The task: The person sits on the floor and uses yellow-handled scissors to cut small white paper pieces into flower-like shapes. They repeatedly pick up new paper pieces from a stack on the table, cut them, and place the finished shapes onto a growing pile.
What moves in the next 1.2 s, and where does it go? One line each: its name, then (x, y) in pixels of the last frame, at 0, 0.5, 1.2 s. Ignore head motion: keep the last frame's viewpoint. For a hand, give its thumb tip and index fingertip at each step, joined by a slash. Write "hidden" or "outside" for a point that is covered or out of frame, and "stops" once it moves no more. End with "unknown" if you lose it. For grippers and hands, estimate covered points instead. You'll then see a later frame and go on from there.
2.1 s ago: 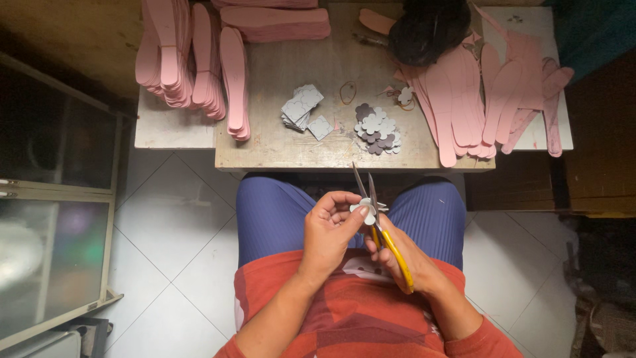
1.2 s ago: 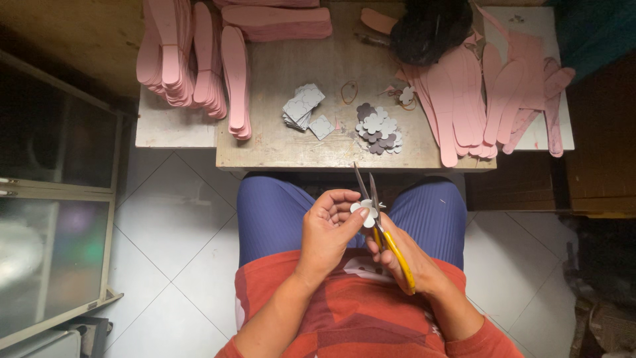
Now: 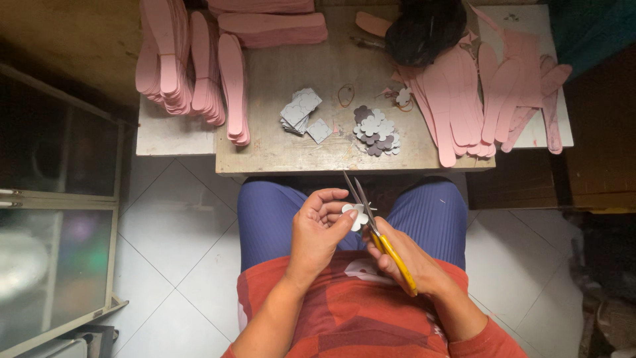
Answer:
paper flower cutout: (355, 216) (348, 216) (330, 213)
left hand: (353, 213)/(346, 193) (346, 213)/(340, 192) (330, 209)/(322, 196)
right hand: (380, 261)/(367, 239) (372, 261)/(370, 242) (364, 258)/(380, 250)

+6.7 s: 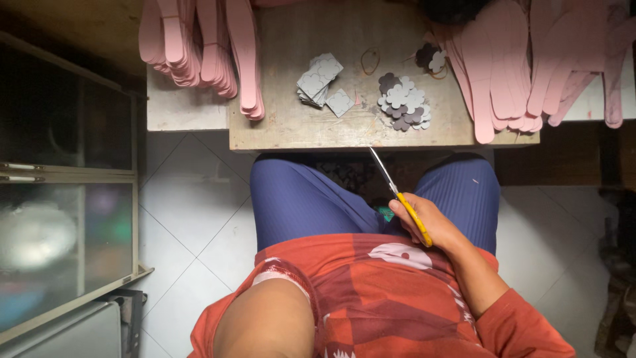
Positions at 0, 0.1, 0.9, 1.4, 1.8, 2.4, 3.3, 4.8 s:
yellow-handled scissors: (399, 197) (399, 196) (402, 196) (401, 197) (387, 203) (393, 197) (383, 221) (392, 229)
white paper square: (340, 102) (340, 102) (340, 102) (342, 106) (337, 95) (346, 130) (353, 192) (359, 193)
right hand: (376, 192)/(386, 209) (377, 193)/(384, 208) (382, 191)/(390, 209) (383, 195)/(392, 211) (372, 209)/(383, 216) (375, 200)/(385, 212) (368, 246)/(371, 222) (387, 258)/(391, 239)

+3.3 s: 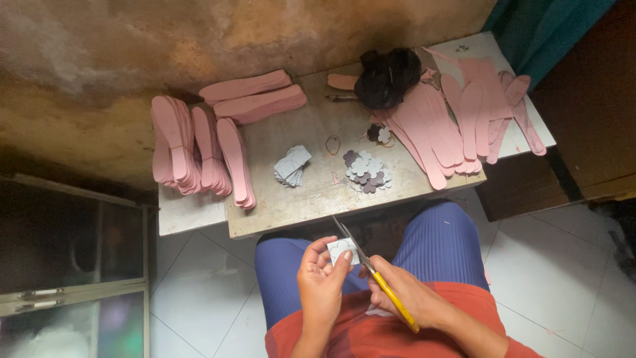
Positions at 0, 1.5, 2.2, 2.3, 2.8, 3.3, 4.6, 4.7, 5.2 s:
yellow-handled scissors: (375, 273) (383, 278) (383, 277) (383, 277) (384, 279) (383, 280) (387, 274) stops
white paper square: (343, 252) (347, 252) (353, 251) (353, 250) (348, 249) (353, 250) (367, 257) stops
left hand: (346, 253)/(334, 237) (348, 252)/(336, 236) (359, 258)/(347, 243) (357, 258)/(345, 242) (348, 256)/(338, 239) (350, 257)/(341, 242) (365, 259)/(360, 249) stops
right hand: (365, 300)/(366, 277) (382, 307)/(387, 290) (385, 302)/(379, 283) (385, 303)/(379, 285) (385, 309)/(386, 289) (383, 309)/(385, 286) (396, 298)/(367, 274) (396, 299)/(369, 275) (388, 299)/(385, 284)

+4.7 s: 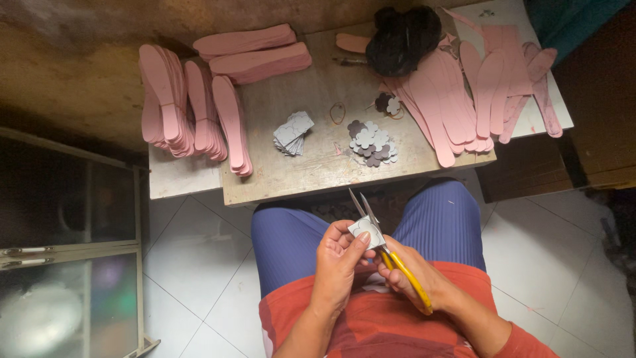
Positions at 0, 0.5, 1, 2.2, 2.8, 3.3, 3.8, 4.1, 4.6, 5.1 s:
white paper square: (367, 233) (364, 232) (366, 234) (354, 233) (350, 232) (347, 225) (352, 228) stops
left hand: (365, 235)/(361, 226) (363, 234)/(356, 226) (366, 233)/(361, 224) (356, 229)/(352, 219) (351, 229)/(347, 216) (355, 227)/(345, 210) (361, 231)/(349, 212) (357, 231)/(344, 211) stops
right hand: (395, 277)/(366, 251) (386, 276)/(381, 260) (386, 277)/(374, 249) (384, 276)/(377, 258) (380, 277)/(381, 260) stops

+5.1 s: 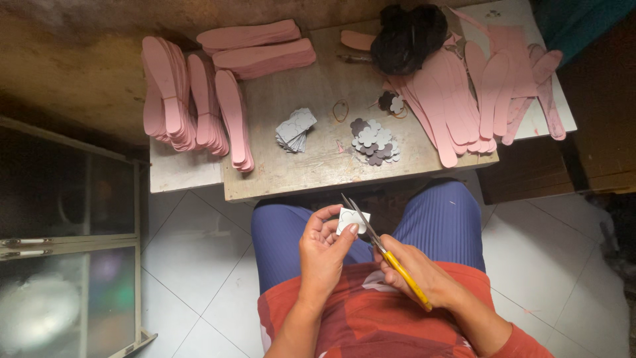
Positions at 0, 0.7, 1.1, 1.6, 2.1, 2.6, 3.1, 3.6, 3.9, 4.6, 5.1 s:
white paper square: (353, 222) (354, 223) (354, 223) (358, 223) (364, 225) (370, 229) (369, 229) (372, 234) (368, 234) (356, 231) (362, 230)
left hand: (353, 227)/(341, 208) (352, 227)/(346, 213) (351, 228)/(347, 212) (351, 226)/(346, 209) (359, 230)/(350, 210) (374, 236)/(370, 226) (368, 228)/(365, 221) (370, 233)/(368, 222) (367, 233)/(365, 221) (356, 228)/(351, 214) (363, 229)/(351, 209)
right hand: (382, 278)/(382, 260) (382, 280)/(381, 261) (380, 280)/(385, 262) (393, 276)/(368, 258) (398, 273)/(375, 259) (400, 273)/(366, 231) (390, 270)/(377, 257) (393, 274)/(377, 245) (390, 272)/(377, 248) (388, 273)/(385, 262) (384, 269)/(378, 254)

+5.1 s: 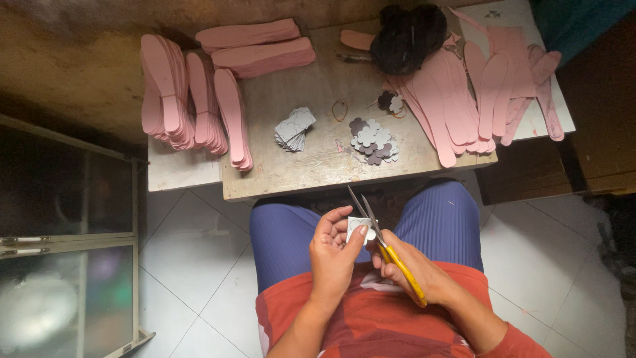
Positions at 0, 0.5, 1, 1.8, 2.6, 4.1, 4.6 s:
white paper square: (361, 230) (354, 228) (348, 225) (353, 225) (347, 219) (357, 223) (358, 223)
left hand: (362, 229)/(350, 209) (356, 229)/(343, 206) (348, 223)/(334, 202) (362, 231)/(345, 206) (349, 225)/(329, 200) (351, 227)/(330, 199) (354, 227)/(338, 203)
right hand: (382, 268)/(377, 253) (385, 268)/(379, 259) (387, 269)/(383, 266) (383, 270)/(378, 257) (380, 270)/(381, 261) (379, 276)/(379, 262) (388, 271)/(372, 262)

